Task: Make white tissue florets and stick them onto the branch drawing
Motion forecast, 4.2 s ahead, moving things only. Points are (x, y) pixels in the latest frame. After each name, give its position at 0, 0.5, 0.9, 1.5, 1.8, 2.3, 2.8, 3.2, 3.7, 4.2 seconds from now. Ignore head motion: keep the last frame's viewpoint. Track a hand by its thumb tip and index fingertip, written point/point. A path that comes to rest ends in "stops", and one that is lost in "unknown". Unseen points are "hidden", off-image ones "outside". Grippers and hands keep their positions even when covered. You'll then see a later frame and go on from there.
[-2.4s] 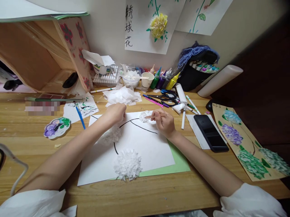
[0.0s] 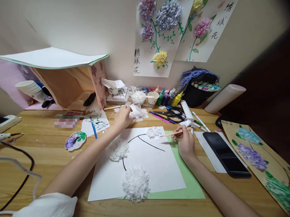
wooden pencil: (176, 133) (179, 134) (169, 135) (171, 137) (166, 138) (166, 138) (165, 138) (165, 137) (165, 136) (168, 137)
white tissue square: hidden (134, 112) (151, 147) (151, 136) stops
left hand: (135, 118)/(132, 113) (134, 111)/(134, 112) (151, 143)/(150, 145) (150, 135)/(151, 136) (150, 134)/(151, 134) (147, 135)/(149, 135) (149, 136)/(150, 135) (149, 135)/(149, 132) stops
right hand: (184, 125)/(178, 132) (189, 125)/(182, 131) (173, 130)/(167, 134) (177, 132)/(169, 137) (168, 136)/(163, 140) (167, 136)/(162, 140) (165, 136)/(161, 140) (168, 135)/(162, 138) (166, 132)/(162, 138) (170, 135)/(164, 140)

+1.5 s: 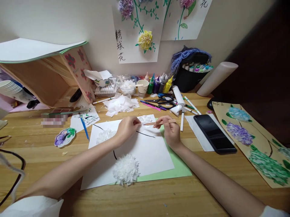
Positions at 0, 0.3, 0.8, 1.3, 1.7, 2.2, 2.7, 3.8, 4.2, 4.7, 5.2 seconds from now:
wooden pencil: (157, 123) (153, 125) (152, 125) (152, 125) (152, 124) (152, 123) (155, 124) (160, 121) (156, 124) (164, 120) (168, 118)
left hand: (139, 124)/(140, 125) (139, 123)/(140, 123) (137, 125)/(138, 124) (139, 125)/(139, 124) (139, 124)/(139, 122) (138, 123)/(139, 121) (138, 122)/(138, 120) (135, 119)/(137, 119) (126, 103)/(125, 97) (127, 96)/(126, 97) (127, 99)/(127, 97)
right hand: (163, 118)/(156, 123) (155, 123)/(150, 127) (154, 123)/(150, 127) (152, 123)/(148, 128) (154, 122)/(149, 126) (152, 119)/(149, 125) (156, 121)/(152, 127) (167, 114)/(160, 121) (160, 112)/(157, 121) (169, 109)/(166, 115) (174, 107)/(172, 113)

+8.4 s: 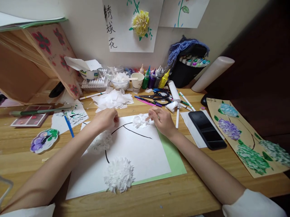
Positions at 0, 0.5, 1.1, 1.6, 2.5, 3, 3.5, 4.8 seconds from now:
wooden pencil: (151, 117) (168, 114) (156, 120) (161, 119) (161, 118) (158, 118) (154, 118) (151, 112)
white sheet with branch drawing: (119, 152) (119, 152) (119, 152) (119, 152) (119, 152) (119, 152) (119, 152) (126, 150)
left hand: (113, 124)/(116, 124) (114, 123)/(117, 123) (116, 123)/(123, 120) (117, 123)/(123, 120) (117, 123)/(123, 120) (116, 123)/(123, 120) (116, 123)/(123, 120) (81, 155)/(81, 150)
right hand: (151, 112)/(149, 120) (176, 107)/(165, 114) (158, 116)/(154, 122) (165, 115)/(159, 121) (167, 113)/(159, 119) (162, 112)/(156, 120) (157, 113)/(153, 120) (160, 107)/(156, 110)

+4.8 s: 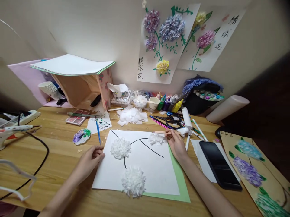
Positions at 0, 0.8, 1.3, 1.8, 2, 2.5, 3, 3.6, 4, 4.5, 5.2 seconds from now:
wooden pencil: (163, 133) (166, 133) (156, 133) (156, 132) (156, 131) (162, 127) (169, 122) (150, 112) (151, 113) (162, 115) (178, 126)
white sheet with branch drawing: (137, 160) (134, 152) (134, 153) (134, 154) (134, 154) (135, 153) (134, 151) (129, 146) (129, 146) (132, 143) (132, 143)
left hand: (105, 153)/(104, 149) (112, 129)/(111, 130) (112, 130)/(112, 129) (112, 130)/(112, 130) (112, 130)/(112, 129) (113, 130)/(112, 129) (112, 130)/(112, 130) (105, 134)/(104, 133) (105, 133)/(104, 132) (140, 118)/(140, 116) (160, 135)/(159, 137)
right hand: (171, 130)/(168, 132) (169, 129)/(164, 136) (156, 128)/(155, 136) (156, 128)/(155, 135) (155, 128)/(155, 135) (160, 125)/(158, 133) (172, 117)/(166, 124) (148, 112)/(146, 113) (148, 115)/(147, 114) (157, 114)/(158, 117) (186, 122)/(174, 125)

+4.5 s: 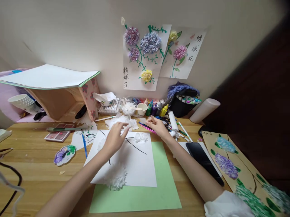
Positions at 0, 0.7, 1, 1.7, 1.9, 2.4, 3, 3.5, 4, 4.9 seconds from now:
wooden pencil: (150, 122) (165, 132) (166, 140) (164, 138) (163, 137) (162, 138) (160, 139) stops
white tissue square: hidden (151, 147) (151, 141) (150, 135) (150, 135) (148, 136) (148, 136) hidden hidden hidden
left hand: (128, 128)/(128, 126) (149, 142)/(149, 145) (149, 139)/(149, 141) (148, 134)/(148, 135) (149, 136)/(148, 136) (132, 136)/(134, 134) (127, 142)/(128, 141) stops
right hand: (145, 122)/(146, 124) (172, 127)/(162, 131) (169, 134)/(161, 140) (166, 132)/(160, 138) (164, 132)/(159, 138) (162, 133)/(157, 139) (161, 135)/(156, 140) (161, 134)/(156, 139) (162, 136)/(156, 142) (161, 136)/(156, 141)

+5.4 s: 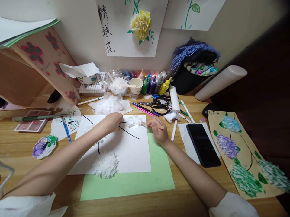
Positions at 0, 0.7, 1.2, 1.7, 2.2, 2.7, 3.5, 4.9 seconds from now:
wooden pencil: (152, 125) (160, 123) (161, 122) (161, 123) (161, 122) (163, 125) (155, 126) (154, 124)
white tissue square: hidden hidden hidden hidden (122, 103) (142, 123) (143, 121) (141, 123)
left hand: (117, 128)/(119, 126) (116, 119)/(118, 120) (122, 101)/(122, 103) (122, 102)/(122, 102) (120, 98)/(121, 99) (137, 120)/(138, 122) (137, 125)/(138, 124) (126, 134)/(123, 131)
right hand: (152, 122)/(148, 128) (166, 117)/(157, 123) (166, 117)/(157, 123) (167, 117)/(157, 123) (167, 116)/(157, 122) (167, 118)/(158, 126) (157, 121)/(151, 128) (155, 119)/(150, 126)

